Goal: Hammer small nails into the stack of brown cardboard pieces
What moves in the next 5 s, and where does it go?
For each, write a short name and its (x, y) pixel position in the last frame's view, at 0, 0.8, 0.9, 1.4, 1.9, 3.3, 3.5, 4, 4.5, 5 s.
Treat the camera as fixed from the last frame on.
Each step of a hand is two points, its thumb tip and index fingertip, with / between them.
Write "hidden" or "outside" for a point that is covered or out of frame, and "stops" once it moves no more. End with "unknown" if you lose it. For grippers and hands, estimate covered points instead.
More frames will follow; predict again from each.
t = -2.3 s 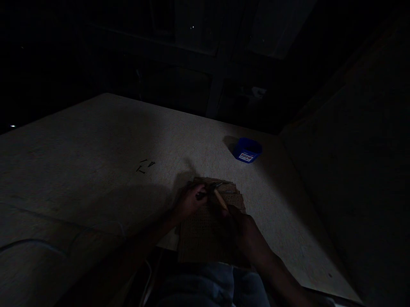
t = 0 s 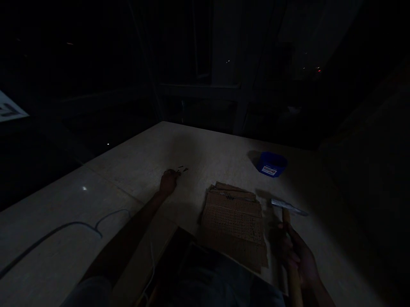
hammer with wooden handle: (288, 234) (291, 241) (290, 241) (291, 240) (290, 240) (284, 238) (279, 232) (248, 214) (240, 210) (249, 211)
small dark nail: (197, 180) (223, 193) (226, 194) (228, 193) (228, 194) (226, 195) (226, 195) hidden hidden hidden
right hand: (286, 227)/(281, 227) (288, 227)/(283, 228) (288, 226)/(283, 228) (288, 225)/(283, 226) (286, 225)/(282, 226) (280, 223)/(276, 227) (273, 221)/(270, 226) (240, 210)/(236, 211) (234, 208)/(231, 205) (242, 204)/(239, 207)

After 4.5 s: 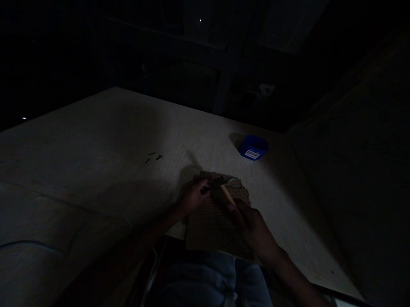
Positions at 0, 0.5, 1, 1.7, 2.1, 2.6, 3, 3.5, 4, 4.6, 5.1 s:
hammer with wooden handle: (233, 205) (244, 206) (266, 223) (285, 233) (286, 235) (279, 237) (279, 237) (279, 238) (279, 236) (277, 236) (275, 232)
small dark nail: (147, 160) (147, 160) (147, 160) (147, 160) (147, 160) (147, 160) (147, 160) (147, 160) (171, 169) (205, 181) (211, 185)
left hand: (209, 191)/(213, 182) (210, 190)/(214, 180) (210, 191)/(214, 180) (193, 185)/(196, 176) (200, 190)/(202, 182) (209, 190)/(214, 186) (210, 189)/(215, 187) (193, 181)/(199, 171) (147, 161)/(148, 164) (205, 180)/(203, 179) (210, 187)/(212, 186)
right hand: (228, 205)/(221, 199) (237, 201)/(230, 201) (264, 214)/(256, 217) (285, 223)/(275, 222) (286, 224)/(275, 223) (271, 229)/(267, 226) (270, 228)/(267, 225) (271, 228)/(266, 225) (271, 228)/(265, 226) (270, 227)/(266, 226) (266, 222)/(265, 224)

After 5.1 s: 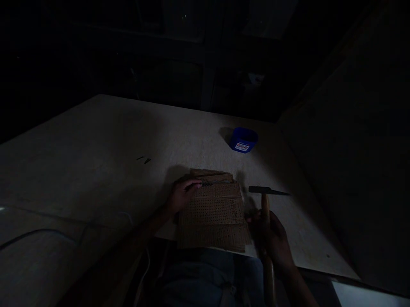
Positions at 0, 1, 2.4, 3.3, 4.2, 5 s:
hammer with wooden handle: (266, 223) (268, 221) (217, 200) (235, 216) (237, 217) (252, 219)
left hand: (200, 185)/(202, 184) (200, 187)/(205, 182) (199, 189)/(201, 183) (204, 188)/(207, 185) (203, 188)/(205, 183) (134, 174)/(133, 164)
right hand: (256, 214)/(257, 216) (262, 212)/(257, 210) (213, 202)/(207, 198) (232, 208)/(230, 221) (235, 208)/(232, 220) (250, 208)/(241, 208)

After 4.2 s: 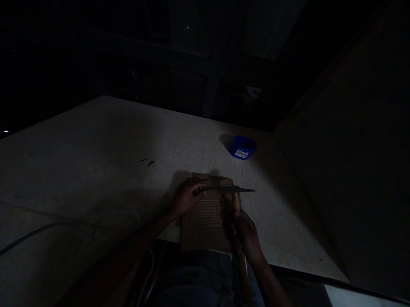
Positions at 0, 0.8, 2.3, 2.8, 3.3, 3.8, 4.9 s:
hammer with wooden handle: (238, 220) (251, 221) (268, 226) (268, 229) (274, 236) (271, 232) (266, 231)
small dark nail: (151, 162) (151, 162) hidden hidden (200, 187) stops
left hand: (205, 192)/(207, 187) (138, 176)/(137, 166) (143, 171)/(149, 165) (165, 175)/(168, 172) (201, 188)/(200, 188) stops
right hand: (236, 211)/(233, 222) (250, 211)/(241, 211) (264, 218)/(258, 219) (264, 219)/(259, 220) (265, 218)/(260, 219) (264, 218)/(259, 218) (258, 219)/(252, 221)

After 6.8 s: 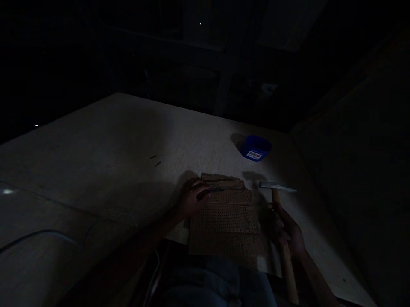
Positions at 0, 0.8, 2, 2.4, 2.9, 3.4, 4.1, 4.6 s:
hammer with wooden handle: (279, 220) (281, 222) (284, 227) (283, 227) (282, 226) (283, 226) (280, 225) (278, 226)
small dark nail: (158, 163) (158, 163) (206, 183) (208, 188) stops
left hand: (210, 193)/(211, 191) (204, 193)/(206, 182) (204, 184)/(203, 183) (206, 189)/(208, 187) (207, 190)/(210, 188) (208, 191)/(213, 189) (207, 192)/(209, 189) (207, 192)/(208, 188)
right hand: (277, 206)/(271, 207) (277, 211)/(271, 210) (278, 212)/(274, 213) (276, 210)/(272, 210) (277, 210)/(272, 211) (277, 210)/(272, 210) (274, 210)/(270, 212) (271, 212)/(268, 213)

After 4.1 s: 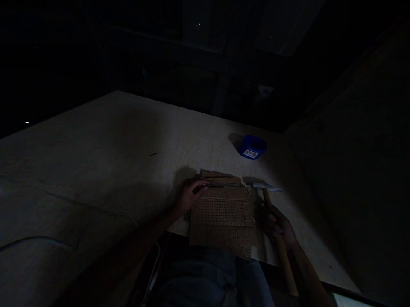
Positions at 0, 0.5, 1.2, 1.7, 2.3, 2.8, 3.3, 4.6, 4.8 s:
hammer with wooden handle: (273, 217) (272, 217) (227, 201) (224, 200) (268, 205) (268, 209) stops
small dark nail: (154, 154) (154, 154) (154, 154) (154, 154) (154, 154) (154, 154) hidden (205, 184) (207, 185)
left hand: (206, 188)/(208, 184) (206, 188)/(207, 184) (205, 189)/(204, 184) (205, 190)/(204, 185) (206, 190)/(205, 183) (167, 168)/(167, 161) unknown
right hand: (268, 203)/(265, 205) (265, 205)/(262, 206) (221, 203)/(217, 197) (219, 201)/(215, 196) (263, 193)/(259, 193) (264, 196)/(262, 196) stops

